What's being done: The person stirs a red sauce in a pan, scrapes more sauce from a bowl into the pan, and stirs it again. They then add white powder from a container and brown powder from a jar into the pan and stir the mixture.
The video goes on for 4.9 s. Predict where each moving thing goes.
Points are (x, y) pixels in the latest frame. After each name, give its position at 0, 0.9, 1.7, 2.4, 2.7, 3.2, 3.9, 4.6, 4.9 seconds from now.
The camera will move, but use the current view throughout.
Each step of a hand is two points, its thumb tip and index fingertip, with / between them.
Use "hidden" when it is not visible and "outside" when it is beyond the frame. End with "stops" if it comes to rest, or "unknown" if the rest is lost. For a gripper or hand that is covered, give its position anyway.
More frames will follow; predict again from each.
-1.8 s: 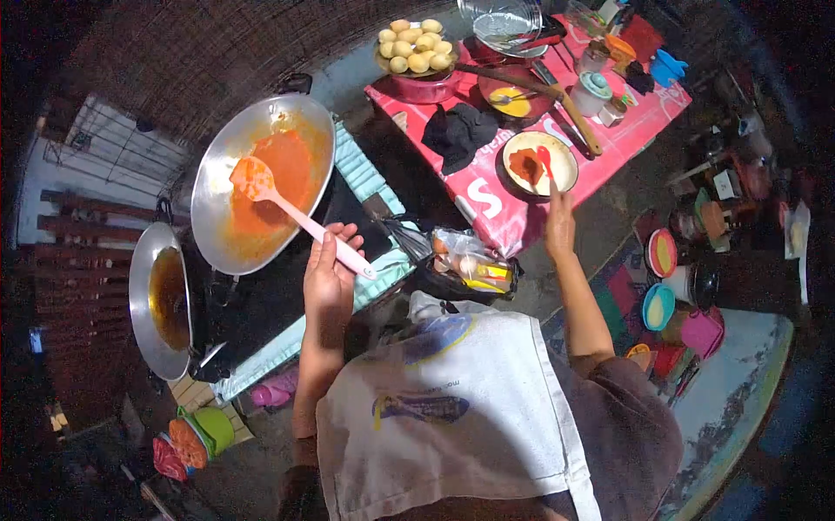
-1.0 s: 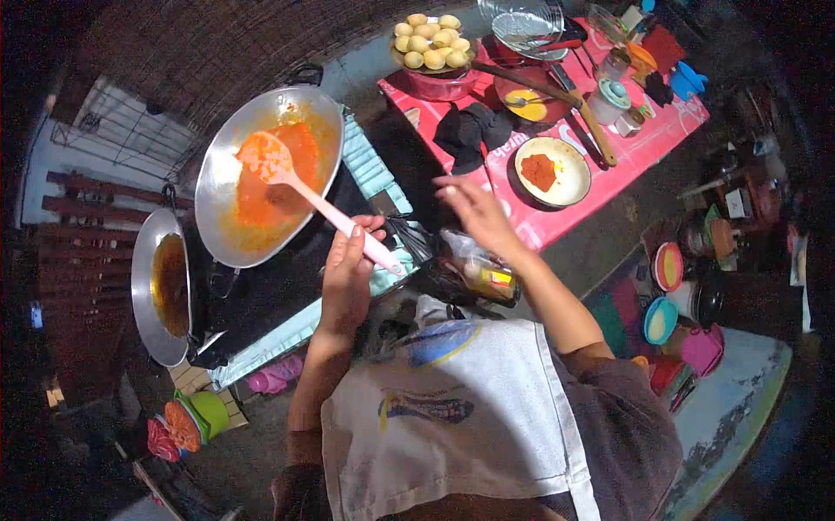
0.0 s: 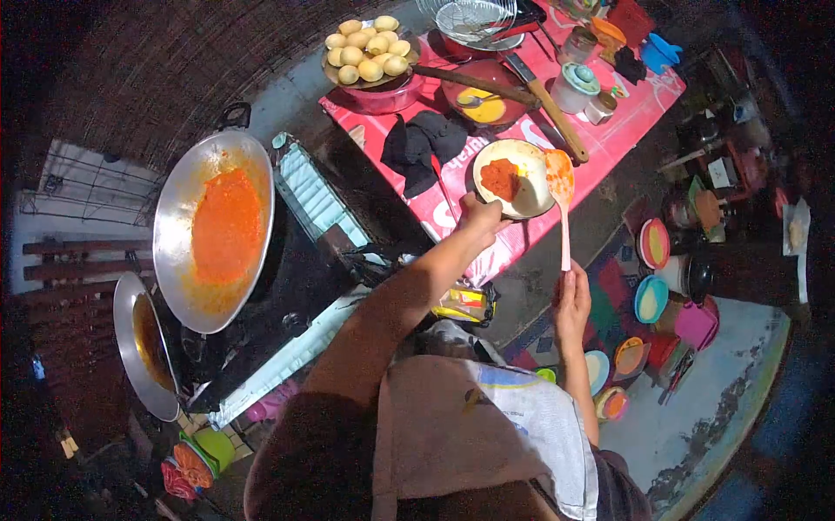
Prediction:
pink spatula: (564, 208) (359, 306) (340, 360) (322, 388) (277, 424) (213, 411) (187, 367) (184, 261) (163, 260)
cream bowl with dark rim: (514, 180) (351, 318) (308, 389) (298, 424) (274, 439) (230, 465) (155, 408) stops
small red spoon: (441, 180) (441, 180) (439, 181) (326, 323) (312, 342) stops
left hand: (501, 206)/(485, 190) (355, 349)/(336, 332) (336, 424)/(316, 418) (327, 449)/(321, 444) (315, 448)/(307, 446) (261, 463)/(245, 455) (180, 409)/(169, 400) (173, 418)/(168, 406) (177, 418)/(171, 409)
right hand: (570, 272)/(565, 262) (425, 324)/(425, 309) (442, 212)/(453, 207) (338, 312)/(333, 303) (320, 409)/(297, 400) (250, 385)/(218, 399) (226, 373)/(204, 358) (235, 251)/(207, 251) (213, 269)/(195, 255)

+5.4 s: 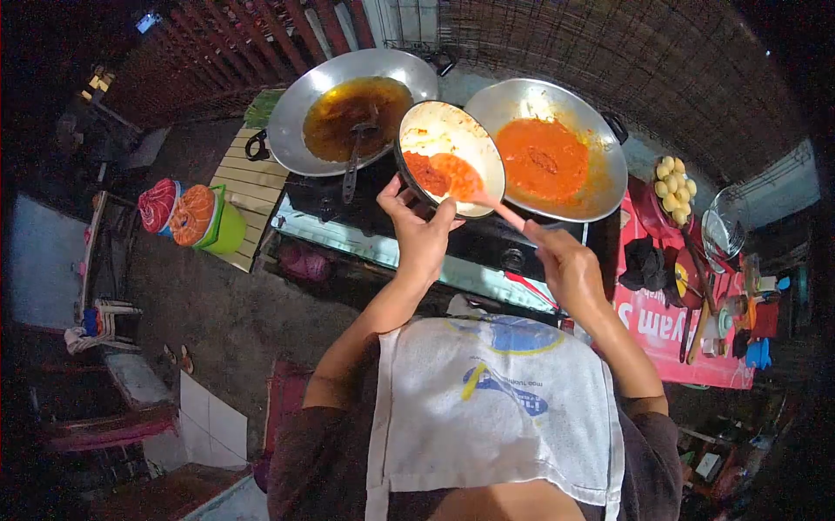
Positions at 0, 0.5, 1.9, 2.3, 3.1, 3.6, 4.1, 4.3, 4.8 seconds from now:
pink spatula: (488, 201) (486, 188) (511, 214) (520, 195) (565, 135) (707, 222) (694, 270) (672, 227) (564, 178)
cream bowl with dark rim: (450, 160) (459, 159) (458, 174) (439, 171) (443, 190) (613, 293) (638, 329) (640, 327) hidden
left hand: (452, 199)/(405, 177) (458, 202)/(412, 178) (436, 219)/(404, 179) (428, 219)/(385, 185) (421, 231)/(389, 200) (591, 296)/(586, 267) (633, 329)/(630, 320) (627, 331)/(627, 324) (734, 420)/(732, 411)
right hand: (550, 249)/(538, 225) (539, 247)/(529, 223) (580, 235)/(571, 212) (587, 227)/(572, 203) (615, 200)/(609, 175) (710, 294)/(717, 277) (701, 336)/(707, 320) (690, 289)/(695, 272) (594, 189)/(593, 183)

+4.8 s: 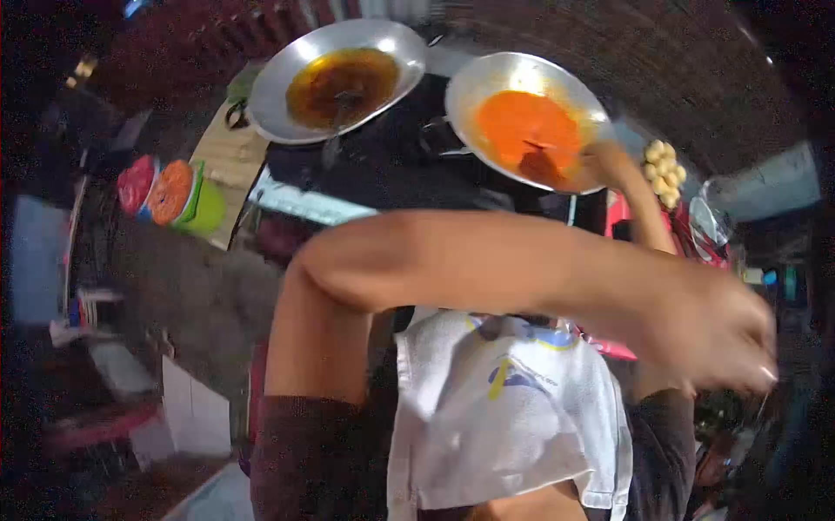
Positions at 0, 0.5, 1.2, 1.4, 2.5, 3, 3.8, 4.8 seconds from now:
pink spatula: (555, 150) (540, 154) (536, 147) (554, 132) (584, 104) (563, 142) (552, 154) (539, 131)
left hand: (757, 384)/(749, 379) outside/(717, 493) (446, 192)/(449, 195) (430, 150)/(435, 157) (433, 144)/(438, 148) stops
right hand: (585, 162)/(584, 157) (566, 164)/(563, 161) (562, 156)/(569, 160) (579, 152)/(581, 156) (614, 111)/(614, 111) (584, 142)/(583, 143) (576, 164)/(580, 166) (556, 147)/(557, 142)

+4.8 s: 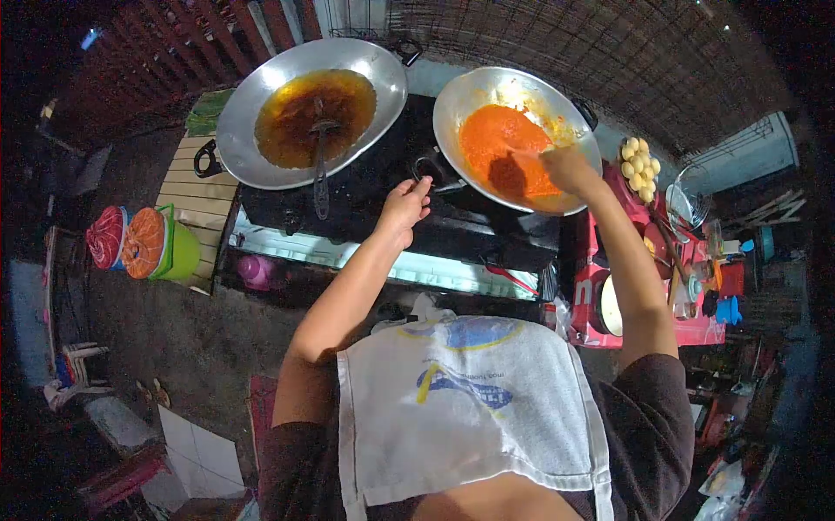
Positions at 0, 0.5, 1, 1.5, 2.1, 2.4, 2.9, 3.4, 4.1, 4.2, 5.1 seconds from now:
pink spatula: (527, 151) (540, 144) (545, 131) (516, 143) (581, 145) (534, 124) (592, 167) (554, 177) (500, 155) (499, 147) (564, 143)
right hand: (545, 167)/(545, 160) (568, 151)/(568, 148) (576, 142)/(574, 144) (553, 152)/(550, 150) (602, 136)/(606, 139) (586, 127)/(582, 127) (613, 148)/(619, 139) (582, 171)/(575, 166) (538, 163)/(533, 156) (527, 162)/(523, 155) (587, 153)/(590, 157)

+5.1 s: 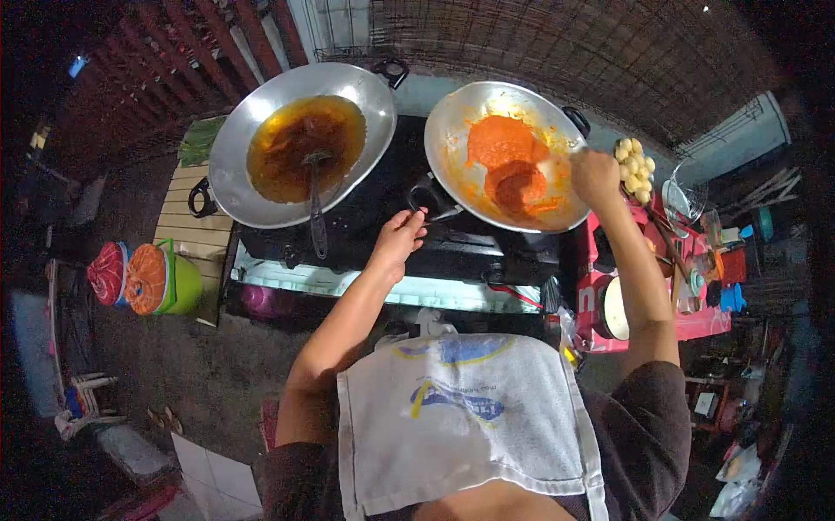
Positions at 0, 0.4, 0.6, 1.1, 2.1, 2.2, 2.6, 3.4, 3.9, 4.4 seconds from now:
pink spatula: (558, 158) (547, 138) (558, 116) (553, 139) (583, 180) (542, 170) (550, 175) (543, 179) (483, 172) (496, 137)
right hand: (582, 167)/(585, 170) (576, 141)/(570, 138) (595, 128)/(582, 120) (588, 141)/(588, 142) (602, 147)/(607, 144) (590, 146)/(594, 142) (594, 150)/(584, 145) (583, 154)/(571, 149) (521, 183)/(518, 179) (518, 161)/(517, 160)

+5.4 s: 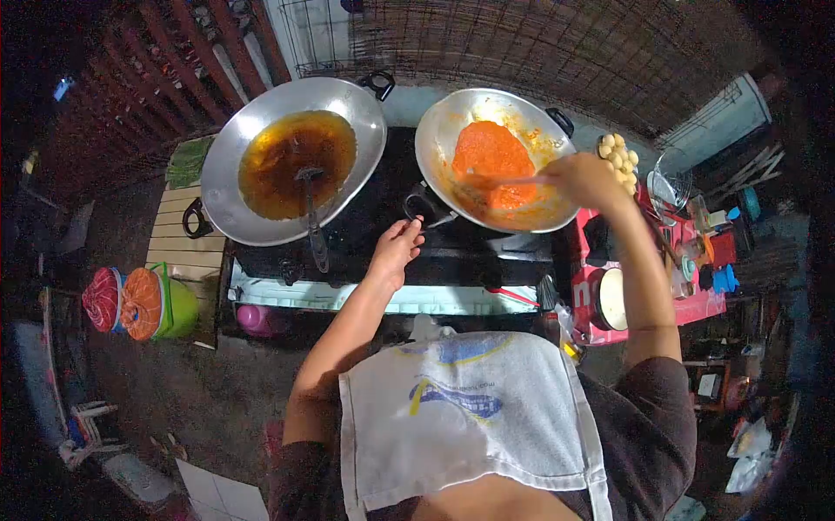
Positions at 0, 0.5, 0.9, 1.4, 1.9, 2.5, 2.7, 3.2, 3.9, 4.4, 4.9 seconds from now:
pink spatula: (506, 181) (522, 201) (553, 188) (543, 151) (533, 129) (536, 141) (549, 148) (573, 179) (535, 148) (548, 129) (553, 163)
right hand: (555, 180)/(548, 179) (562, 192)/(563, 192) (584, 170)/(589, 168) (571, 154)/(572, 154) (578, 133)/(563, 127) (570, 139)/(568, 137) (585, 142)/(585, 140) (595, 152)/(598, 153) (568, 132)/(571, 135) (578, 124)/(573, 124) (577, 147)/(584, 146)

